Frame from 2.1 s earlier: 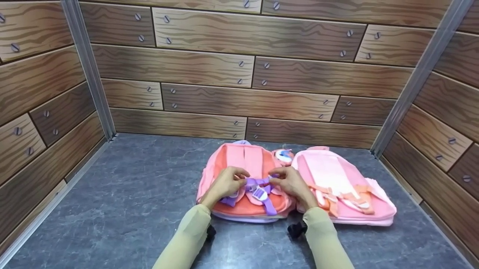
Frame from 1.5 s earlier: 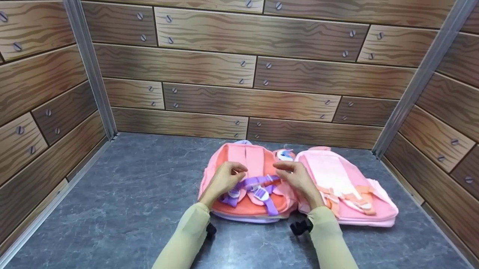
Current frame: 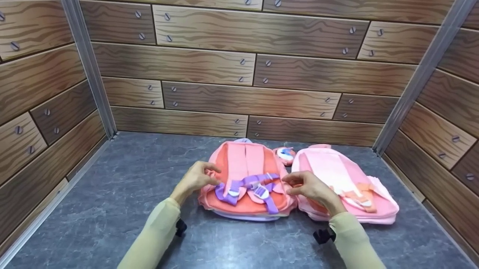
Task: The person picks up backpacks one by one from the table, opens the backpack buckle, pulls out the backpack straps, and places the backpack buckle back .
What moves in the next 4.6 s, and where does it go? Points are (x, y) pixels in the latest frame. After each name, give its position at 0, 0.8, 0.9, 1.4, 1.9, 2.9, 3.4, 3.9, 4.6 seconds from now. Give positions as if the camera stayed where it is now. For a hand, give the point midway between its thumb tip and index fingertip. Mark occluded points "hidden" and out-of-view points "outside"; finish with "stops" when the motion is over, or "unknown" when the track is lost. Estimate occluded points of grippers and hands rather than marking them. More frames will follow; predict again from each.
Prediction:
coral backpack with purple straps: (246, 180) (241, 181) (239, 181) (231, 180) (222, 179) (202, 179) (191, 179) (181, 178) (166, 173)
left hand: (228, 180) (215, 188) (214, 188) (205, 186) (197, 184) (174, 185) (162, 185) (150, 184) (136, 180)
right hand: (290, 188) (282, 192) (280, 192) (273, 192) (266, 190) (246, 191) (237, 190) (227, 189) (213, 186)

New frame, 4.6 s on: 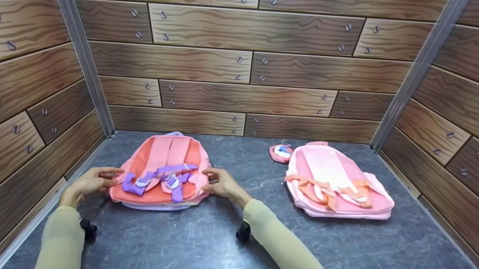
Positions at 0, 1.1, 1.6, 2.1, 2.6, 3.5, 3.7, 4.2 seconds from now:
left hand: (134, 178) (123, 178) (149, 165) (184, 166) (210, 169) (248, 173) (257, 176) (286, 190)
right hand: (210, 183) (206, 181) (224, 181) (253, 185) (282, 179) (321, 174) (334, 173) (363, 177)

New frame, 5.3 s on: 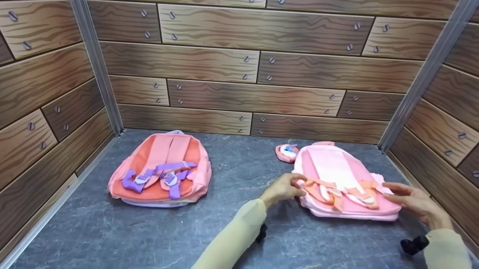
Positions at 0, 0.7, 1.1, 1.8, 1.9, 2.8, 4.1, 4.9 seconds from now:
light pink backpack with orange straps: (343, 182) (327, 182) (316, 181) (299, 181) (295, 180) (273, 177) (255, 176) (255, 175)
left hand: (312, 190) (300, 192) (291, 190) (270, 188) (268, 188) (245, 184) (225, 182) (229, 175)
right hand: (382, 193) (369, 192) (358, 193) (341, 192) (339, 192) (318, 189) (300, 188) (300, 184)

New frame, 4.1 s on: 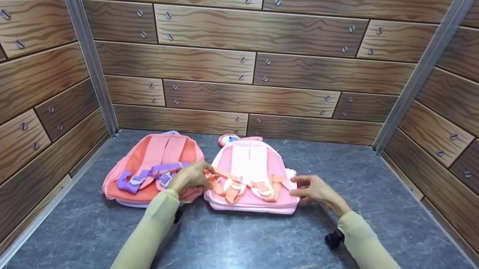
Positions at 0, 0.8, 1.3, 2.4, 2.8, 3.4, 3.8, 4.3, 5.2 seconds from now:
left hand: (221, 183) (225, 176) (236, 172) (249, 179) stops
right hand: (295, 188) (296, 185) (284, 175) (256, 181) (255, 183) (252, 186) (253, 185) (255, 185) (259, 183)

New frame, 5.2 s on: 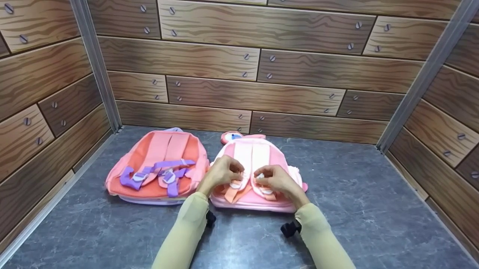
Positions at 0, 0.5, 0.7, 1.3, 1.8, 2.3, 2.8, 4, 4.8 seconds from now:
right hand: (262, 181) (263, 182) (261, 179) (252, 178) stops

